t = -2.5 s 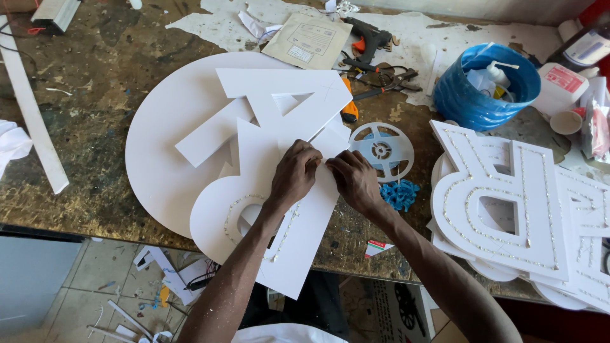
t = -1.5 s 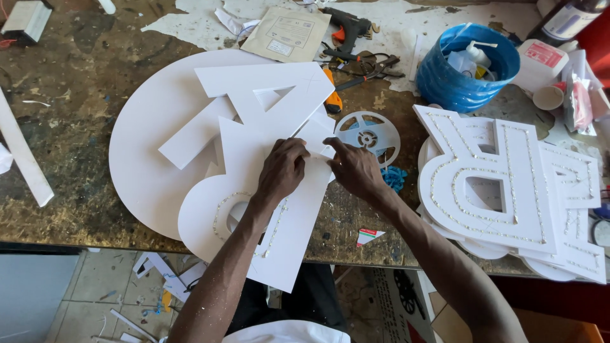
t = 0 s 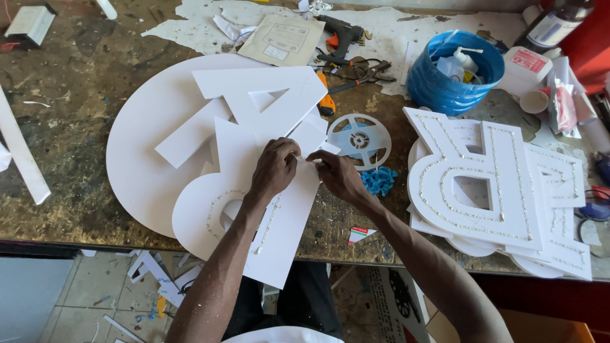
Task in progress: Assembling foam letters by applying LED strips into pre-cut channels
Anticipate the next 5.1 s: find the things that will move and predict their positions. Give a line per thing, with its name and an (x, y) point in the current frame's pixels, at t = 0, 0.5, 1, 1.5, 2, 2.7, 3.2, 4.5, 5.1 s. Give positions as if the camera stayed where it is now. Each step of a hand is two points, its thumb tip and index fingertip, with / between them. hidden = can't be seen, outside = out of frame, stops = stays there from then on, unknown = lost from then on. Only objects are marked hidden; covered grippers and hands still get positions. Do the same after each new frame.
white foam letter R: (250, 198) (250, 196) (248, 197) (247, 196) (246, 196) (269, 212) (291, 215) (274, 197) (278, 205)
white plastic LED reel: (358, 141) (358, 141) (358, 141) (358, 141) (358, 141) (358, 141) (358, 141) (370, 160) (353, 181)
blue backing tape bundle: (378, 180) (378, 180) (378, 180) (378, 180) (378, 180) (378, 180) (349, 175) (387, 176) (348, 163)
LED strip: (274, 212) (274, 213) (272, 212) (273, 212) (272, 212) (290, 199) (302, 195) (282, 177) (286, 188)
left hand: (290, 156)/(298, 160) (293, 157)/(297, 162) (303, 155)/(300, 150) (304, 157)/(303, 151) (301, 158)/(302, 153) (297, 151)/(288, 148) (270, 144)/(268, 139) (227, 139)/(226, 130) (237, 149)/(235, 140)
right hand: (320, 167)/(308, 162) (322, 167)/(312, 163) (323, 171)/(311, 161) (312, 163)/(315, 165) (317, 166)/(322, 170) (318, 166)/(314, 156) (310, 134)/(307, 130) (346, 156)/(346, 146) (354, 156)/(351, 148)

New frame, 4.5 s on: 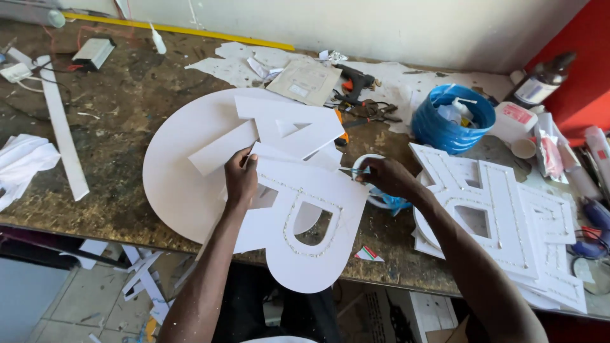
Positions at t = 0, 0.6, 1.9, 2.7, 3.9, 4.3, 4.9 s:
white foam letter R: (291, 210) (294, 217) (305, 231) stops
white plastic LED reel: (379, 181) (363, 200) (384, 205) stops
blue backing tape bundle: (393, 199) (357, 186) (391, 198) stops
LED strip: (300, 192) (302, 203) (318, 217) stops
left hand: (256, 155)/(255, 148) (263, 165)/(262, 157) (293, 172)/(293, 169) (289, 172)/(292, 173) (290, 175)/(289, 172) (288, 175)/(290, 173) (294, 172)/(290, 172)
right hand: (358, 177)/(358, 170) (364, 179)/(362, 173) (303, 161)/(300, 159) (311, 179)/(305, 175) (309, 185)/(299, 179) stops

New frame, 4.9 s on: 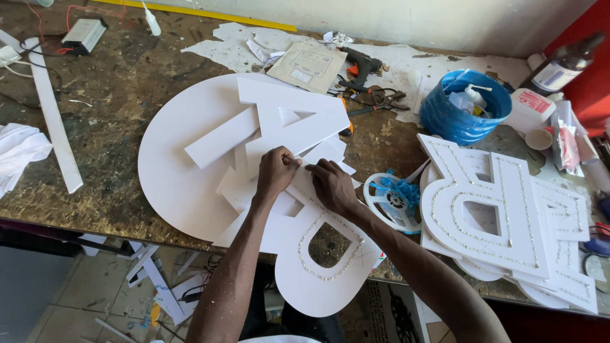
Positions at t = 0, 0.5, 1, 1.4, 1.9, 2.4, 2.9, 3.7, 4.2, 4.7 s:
left hand: (299, 162)/(294, 163) (296, 167)/(299, 162) (294, 164)/(298, 162) (294, 164)/(297, 165) (295, 165)/(298, 166) (292, 165)/(296, 167) (291, 166)/(296, 166) (293, 165)/(297, 164) (293, 164)/(297, 164) (330, 193)/(314, 172)
right hand: (315, 174)/(306, 169) (314, 171)/(308, 168) (314, 172)/(309, 171) (314, 175)/(308, 172) (315, 177)/(309, 174) (330, 184)/(322, 176) (352, 200)/(351, 197) (354, 202)/(344, 201) stops

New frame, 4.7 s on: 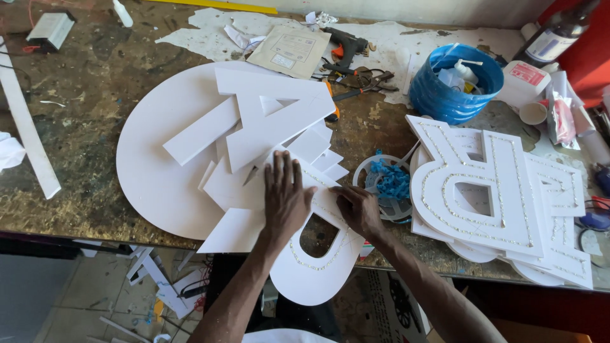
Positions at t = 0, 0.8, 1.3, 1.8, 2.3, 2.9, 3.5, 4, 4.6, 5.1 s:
white foam letter R: (297, 210) (298, 215) (258, 205) (282, 207) (280, 207) (283, 208) (282, 208) (276, 206) (283, 209) (285, 231)
blue backing tape bundle: (391, 180) (391, 180) (365, 187) (358, 214) stops
LED strip: (315, 202) (314, 208) (270, 191) (298, 198) (298, 197) (303, 198) (303, 199) (282, 191) (314, 197) (293, 188)
left hand: (315, 186)/(298, 164) (317, 221)/(330, 184) (268, 202)/(267, 162) (302, 209)/(290, 170) (309, 206)/(294, 175) (307, 207)/(297, 177) (308, 209)/(299, 177) (341, 212)/(331, 187) (307, 206)/(325, 177) (284, 206)/(269, 174)
right hand: (340, 195)/(330, 192) (337, 196)/(332, 189) (350, 160)/(351, 158) (340, 166)/(334, 158) (329, 178)/(325, 176) (334, 183)/(341, 192) (336, 184)/(344, 192) (331, 181)/(340, 185) (330, 177)/(334, 168) (300, 151)/(299, 146)

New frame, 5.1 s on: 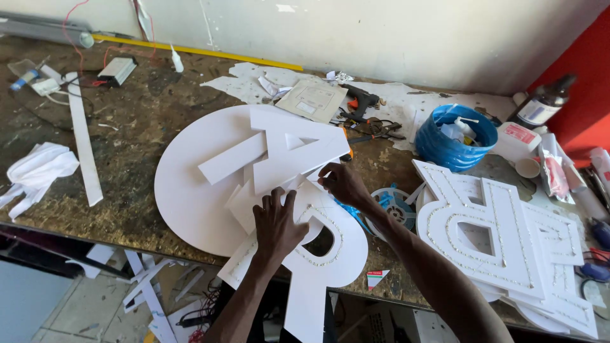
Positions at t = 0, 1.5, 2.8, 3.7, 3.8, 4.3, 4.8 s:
blue backing tape bundle: (355, 212) (355, 212) (355, 212) (369, 202) (356, 206) (384, 201) (384, 201)
left hand: (304, 227)/(293, 197) (298, 189)/(300, 183) (300, 187)/(299, 189) stops
right hand: (320, 180)/(320, 176) (316, 197)/(307, 188) (315, 202)/(305, 195) (435, 177)/(435, 177) (413, 172)/(410, 174) (328, 197)/(329, 200) (329, 203)/(321, 201)

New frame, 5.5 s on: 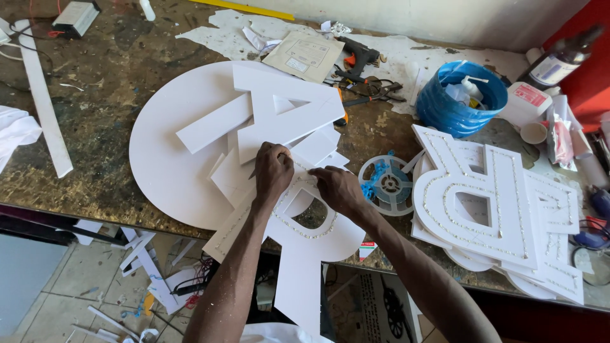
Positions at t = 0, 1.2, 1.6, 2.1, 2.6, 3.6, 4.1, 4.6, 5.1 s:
white foam letter R: (294, 229) (295, 228) (291, 224) (291, 222) (294, 223) (257, 173) (299, 207) stops
white plastic LED reel: (388, 185) (388, 185) (388, 185) (388, 185) (388, 185) (362, 168) (357, 161) stops
blue backing tape bundle: (375, 177) (375, 177) (375, 177) (375, 177) (375, 177) (413, 82) (364, 181) stops
LED strip: (301, 183) (310, 187) (305, 184) (312, 186) (317, 186) (242, 119) (289, 167) stops
left hand: (286, 160)/(289, 160) (304, 188)/(297, 168) (298, 187)/(289, 168) (298, 191)/(305, 171) (310, 193)/(327, 172) (221, 142)/(209, 111) (271, 181)/(264, 161) (288, 184)/(279, 158) (291, 183)/(277, 155)
right hand: (320, 179)/(310, 175) (339, 178)/(337, 178) (333, 177)/(341, 185) (331, 177)/(340, 184) (328, 176)/(338, 182) (436, 62)/(420, 51) (324, 151)/(315, 128) (287, 151)/(285, 150) (288, 151)/(285, 147)

